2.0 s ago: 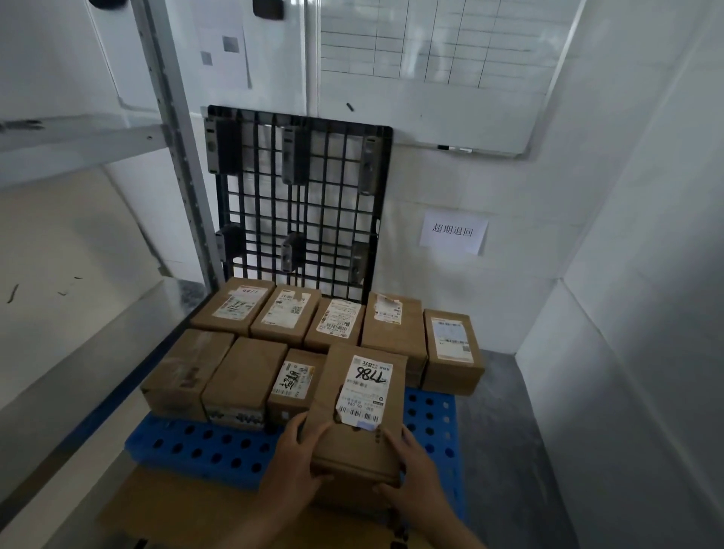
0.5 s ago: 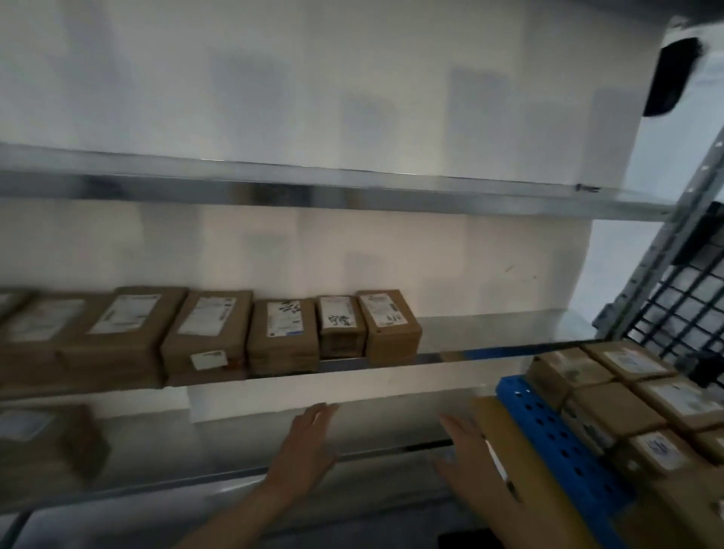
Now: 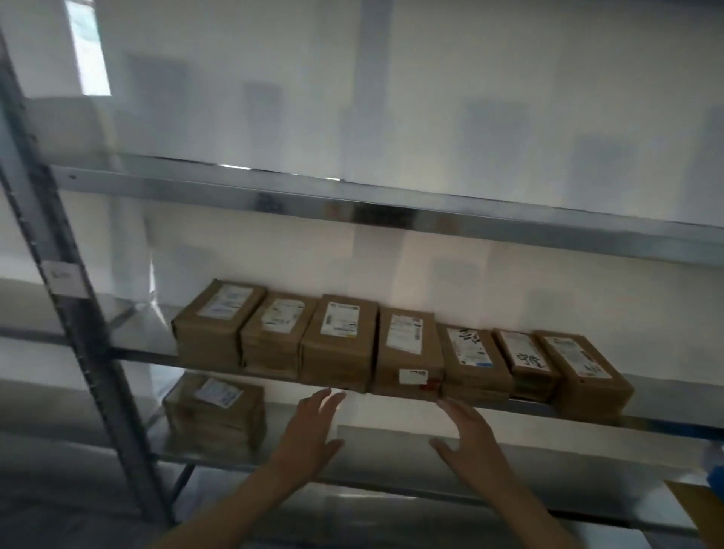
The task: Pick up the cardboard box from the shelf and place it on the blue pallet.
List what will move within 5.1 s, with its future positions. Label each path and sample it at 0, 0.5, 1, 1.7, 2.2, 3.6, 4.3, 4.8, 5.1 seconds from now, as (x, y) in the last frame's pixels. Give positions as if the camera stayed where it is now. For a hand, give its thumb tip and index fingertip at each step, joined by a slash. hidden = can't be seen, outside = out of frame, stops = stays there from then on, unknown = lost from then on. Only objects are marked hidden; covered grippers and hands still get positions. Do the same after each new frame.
cardboard box with long scribbled label: (217, 321) (217, 321) (217, 321) (216, 309) (183, 316) (161, 379) (355, 507) outside outside
left hand: (346, 434)/(343, 384) (200, 409)/(201, 371) (169, 339)/(168, 304) (188, 337)/(200, 302) (164, 344)/(177, 304) (147, 441)/(147, 376) outside/(354, 473) outside/(536, 534) outside
right hand: (425, 434)/(434, 392) (276, 392)/(284, 355) (229, 328)/(239, 298) (210, 346)/(236, 304) (170, 348)/(211, 307) (160, 442)/(199, 375) outside/(400, 524) outside outside

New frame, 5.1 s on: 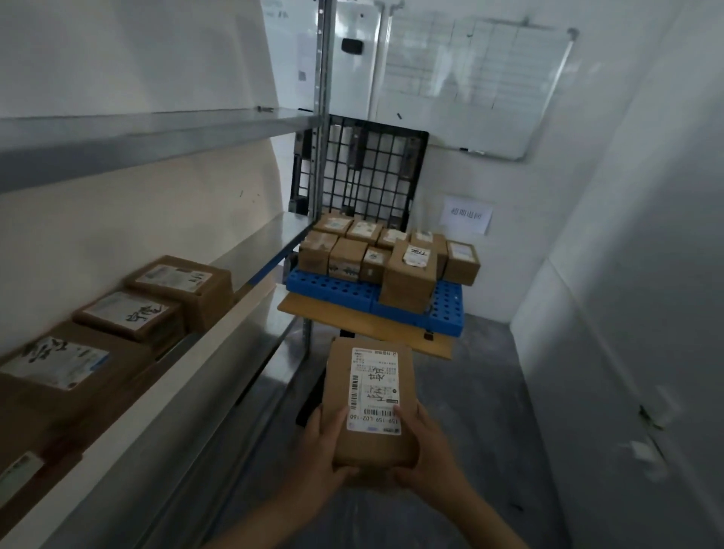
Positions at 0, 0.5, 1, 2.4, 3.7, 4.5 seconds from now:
cardboard box with long scribbled label: (370, 404) (447, 319) (488, 288) (471, 252) (448, 225) hidden
left hand: (358, 462)/(345, 392) (427, 370)/(415, 325) (471, 331)/(464, 300) (448, 288)/(445, 272) (389, 340)/(356, 322) outside
right hand: (387, 469)/(394, 396) (446, 375)/(451, 326) (487, 339)/(495, 303) (465, 295)/(468, 273) (375, 295)/(357, 277) outside/(159, 530)

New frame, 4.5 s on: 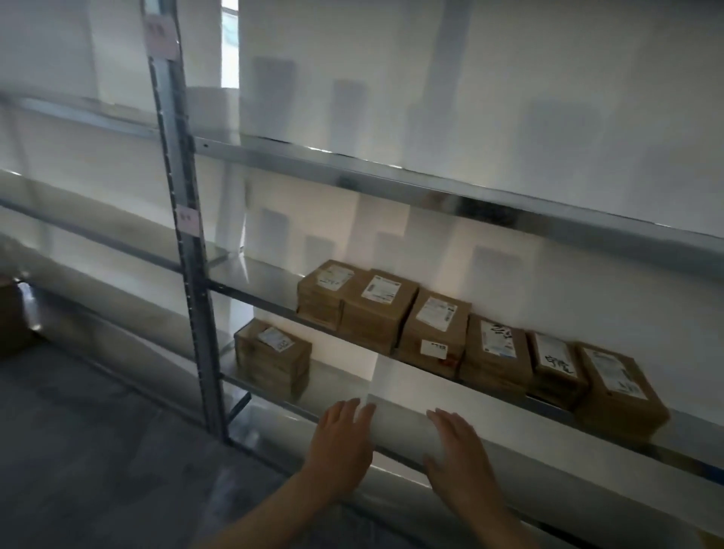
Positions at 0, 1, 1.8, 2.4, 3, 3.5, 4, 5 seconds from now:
cardboard box with blue-underlined 7786 label: (329, 290) (329, 290) (328, 289) (318, 290) (304, 278) (333, 300) (490, 374) outside
left hand: (378, 434)/(378, 392) (300, 291)/(304, 275) (307, 284)/(317, 281) (301, 302)/(310, 273) (284, 299)/(295, 263) (307, 331)/(321, 279) (455, 405)/(484, 348) outside
right hand: (417, 450)/(423, 404) (325, 302)/(333, 278) (311, 299)/(323, 277) (299, 296)/(327, 277) (282, 292)/(308, 263) (309, 330)/(346, 290) (456, 403)/(519, 375) outside

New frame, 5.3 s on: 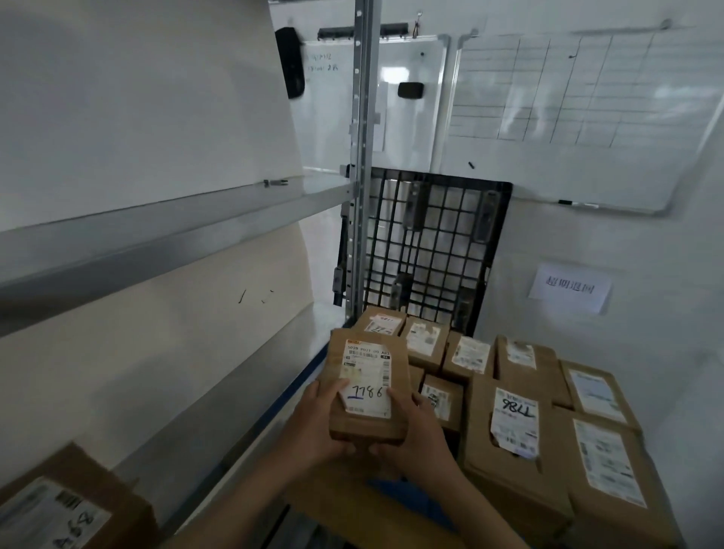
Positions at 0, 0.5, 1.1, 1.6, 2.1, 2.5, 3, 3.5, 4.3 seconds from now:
cardboard box with blue-underlined 7786 label: (368, 387) (385, 303) (386, 303) (384, 302) (380, 309) stops
left hand: (358, 443)/(346, 372) (372, 330)/(371, 292) (371, 324)/(373, 293) (367, 321)/(368, 287) (342, 348)/(335, 320) (256, 460)/(233, 411) outside unknown
right hand: (368, 443)/(387, 382) (386, 326)/(397, 298) (388, 317)/(392, 298) (386, 321)/(391, 295) (385, 346)/(377, 323) (296, 428)/(284, 390) outside unknown

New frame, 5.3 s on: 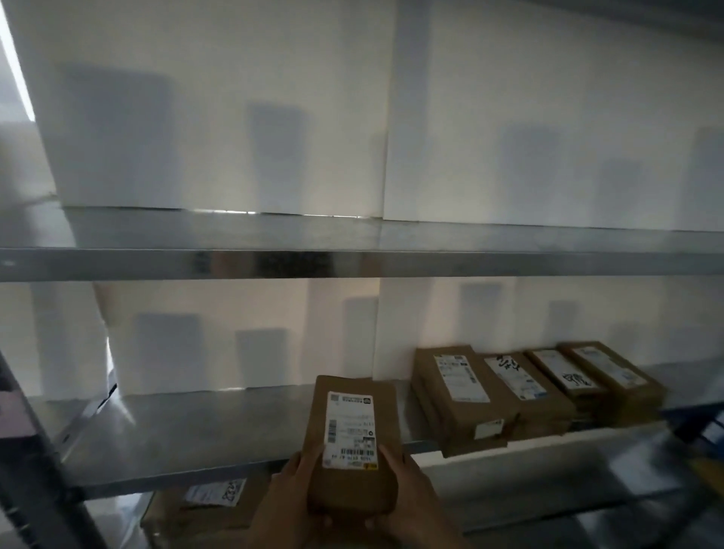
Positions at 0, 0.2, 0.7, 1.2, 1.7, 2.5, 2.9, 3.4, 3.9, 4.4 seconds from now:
cardboard box with yellow-cornered barcode label: (352, 447) (375, 443) (582, 492) outside outside outside outside outside outside outside
left hand: (329, 477)/(311, 422) (361, 511)/(342, 423) outside/(543, 471) outside outside outside outside outside outside outside
right hand: (356, 514)/(370, 426) (382, 520)/(400, 424) outside/(627, 476) outside outside outside outside outside outside outside

